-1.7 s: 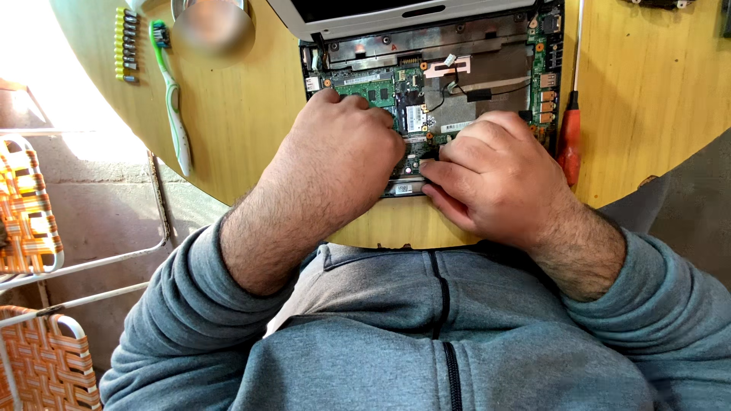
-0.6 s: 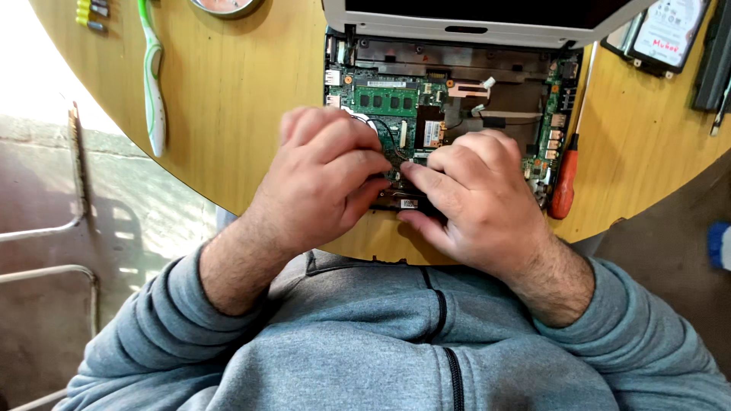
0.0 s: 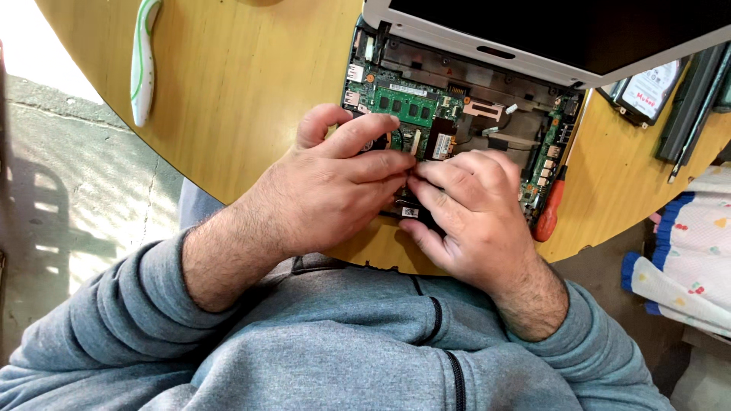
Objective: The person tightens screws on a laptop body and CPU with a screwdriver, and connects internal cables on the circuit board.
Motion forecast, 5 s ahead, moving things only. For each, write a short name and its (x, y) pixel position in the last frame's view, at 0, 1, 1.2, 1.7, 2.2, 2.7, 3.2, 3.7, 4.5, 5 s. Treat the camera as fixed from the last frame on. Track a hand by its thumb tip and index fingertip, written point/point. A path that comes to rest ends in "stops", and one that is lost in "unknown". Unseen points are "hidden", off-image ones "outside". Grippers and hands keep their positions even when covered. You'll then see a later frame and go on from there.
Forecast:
thin internal cable with small white connector: (409, 172) (412, 170) (408, 176) (400, 182) (406, 185) (402, 191) (404, 190) (405, 188) (409, 177) (412, 170)
left hand: (393, 181)/(398, 181) (405, 150)/(400, 162) (401, 153)/(400, 173) (403, 164)/(391, 176) (401, 161)/(394, 175) (398, 181)/(386, 181) (405, 179)/(389, 177) (401, 176)/(387, 179) (389, 168)/(387, 170) (405, 160)/(397, 162)
right hand: (397, 219)/(410, 181) (404, 225)/(415, 182) (405, 230)/(410, 193) (400, 237)/(402, 190) (406, 234)/(416, 193) (409, 211)/(418, 192) (410, 213)/(419, 194) (408, 213)/(419, 192) (410, 213)/(420, 193) (430, 202)/(438, 170)

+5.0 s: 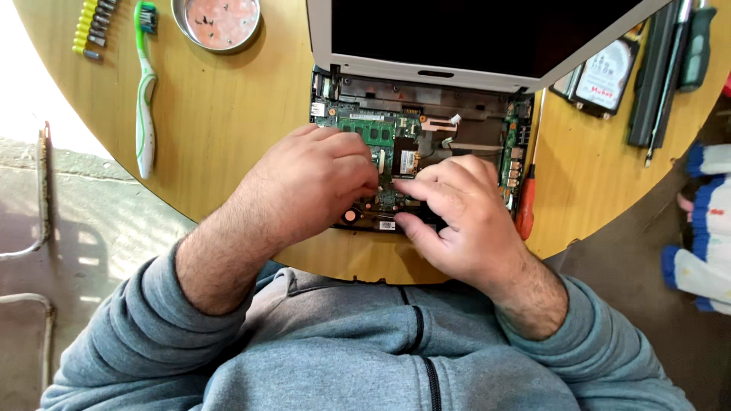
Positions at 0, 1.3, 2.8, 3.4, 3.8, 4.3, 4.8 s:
left hand: (371, 181)/(364, 183) (372, 176)/(356, 179) (366, 167)/(356, 178) (376, 177)/(365, 180) (365, 174)/(371, 173) (368, 167)/(368, 173) (364, 166)/(366, 171)
right hand: (396, 215)/(398, 185) (376, 177)/(388, 183) (383, 182)/(385, 179) (383, 182)/(385, 183) (389, 176)/(391, 179) stops

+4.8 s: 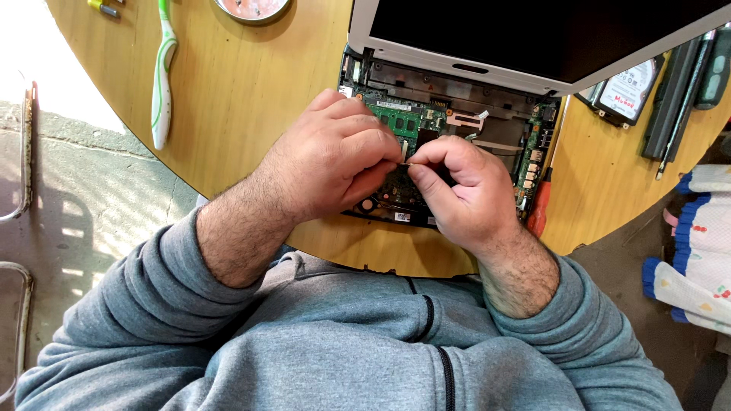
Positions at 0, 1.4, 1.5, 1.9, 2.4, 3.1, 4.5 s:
thin internal cable with small white connector: (404, 163) (400, 174) (404, 170) (413, 151) (409, 152) (406, 155) (405, 161)
left hand: (392, 154)/(394, 158) (397, 167)/(392, 171) (399, 161)/(395, 164) (393, 139)/(396, 144) (395, 144)/(396, 152) (388, 149)/(390, 151) (398, 153)/(388, 160)
right hand: (413, 166)/(413, 165) (404, 176)/(407, 175) (406, 173)/(408, 167) (425, 154)/(429, 153) (419, 154)/(423, 147) (414, 157)/(414, 148) (413, 164)/(410, 153)

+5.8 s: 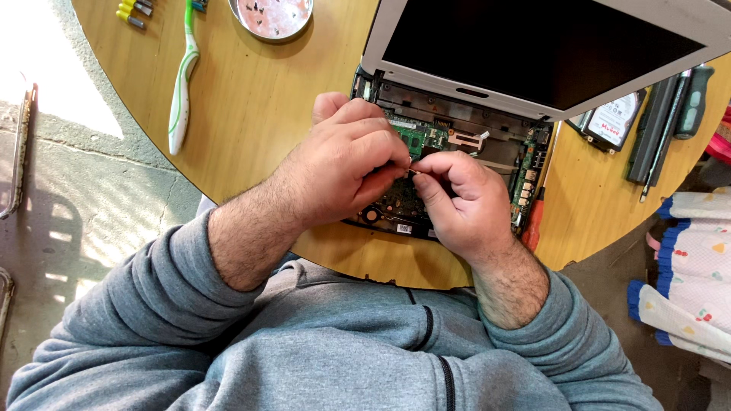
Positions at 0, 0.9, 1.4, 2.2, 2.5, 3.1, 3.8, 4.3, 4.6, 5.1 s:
left hand: (402, 162)/(400, 164) (399, 174)/(396, 169) (400, 169)/(397, 164) (398, 168)/(398, 166) (394, 156)/(392, 171) (399, 159)/(396, 170) (401, 174)/(396, 173) (396, 172)/(394, 172) (396, 172)/(392, 176) (407, 179)/(398, 179)
right hand: (418, 177)/(418, 169) (414, 175)/(417, 176) (416, 171)/(418, 173) (412, 180)/(414, 178) (412, 186)/(415, 178) (418, 180)/(415, 179) (411, 179)/(412, 179) (407, 184)/(409, 176) (409, 182)/(410, 177) (409, 183)/(413, 184)

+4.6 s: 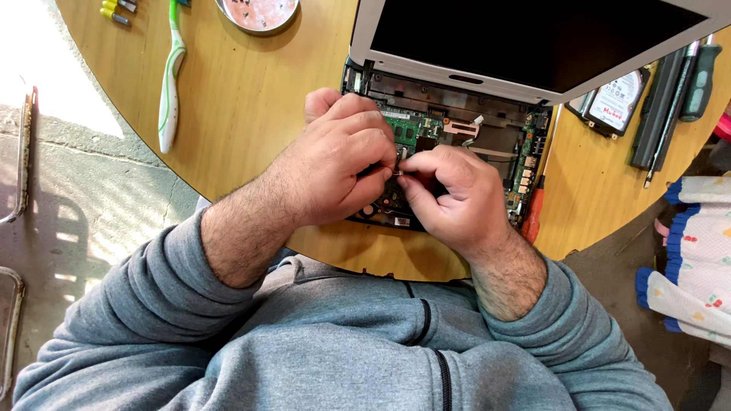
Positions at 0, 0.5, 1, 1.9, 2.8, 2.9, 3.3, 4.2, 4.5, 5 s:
thin internal cable with small white connector: (397, 172) (398, 176) (399, 179) (399, 181) (412, 202) stops
left hand: (387, 164)/(383, 169) (399, 171)/(389, 172) (398, 170)/(386, 173) (399, 173)/(385, 172) (398, 191)/(379, 192) (397, 193)/(380, 194) (396, 192)/(384, 198) (390, 195)/(381, 199) (382, 186)/(378, 194) (399, 182)/(391, 185)
right hand: (402, 174)/(402, 170) (402, 175)/(406, 177) (401, 182)/(406, 177) (405, 179)/(406, 179) (410, 213)/(425, 202) (406, 217)/(425, 202) stops

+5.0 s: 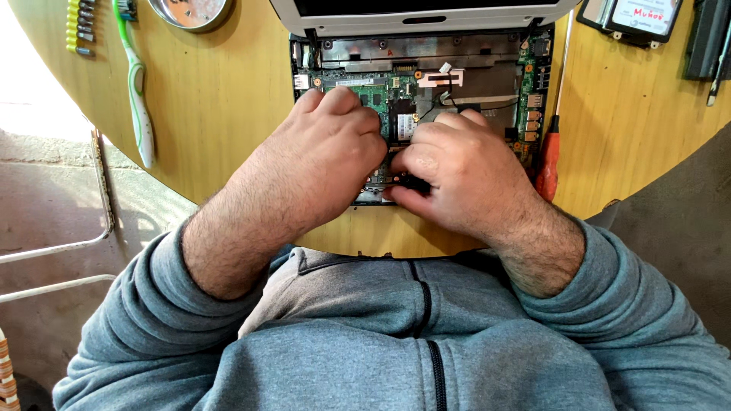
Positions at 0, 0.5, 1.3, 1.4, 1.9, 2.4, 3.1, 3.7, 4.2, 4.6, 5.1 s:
thin internal cable with small white connector: (387, 180) (380, 179) (352, 178) (362, 172) (356, 155) (348, 159) (343, 152) (344, 145) stops
left hand: (369, 158)/(363, 164) (369, 174)/(358, 165) (343, 208)/(320, 174) (340, 210)/(313, 183) (331, 209)/(305, 183) (335, 144)/(321, 157) (340, 154)/(329, 151) (344, 151)/(333, 141) (329, 134)/(331, 136) (340, 144)/(329, 135) (332, 135)/(325, 136)
right hand: (387, 196)/(404, 169) (382, 194)/(400, 172) (369, 164)/(360, 164) (363, 157)/(363, 149) (357, 150)/(359, 146) (347, 157)/(358, 152) (349, 149)/(356, 149) (349, 145)/(351, 146) (349, 135)/(359, 139) stops

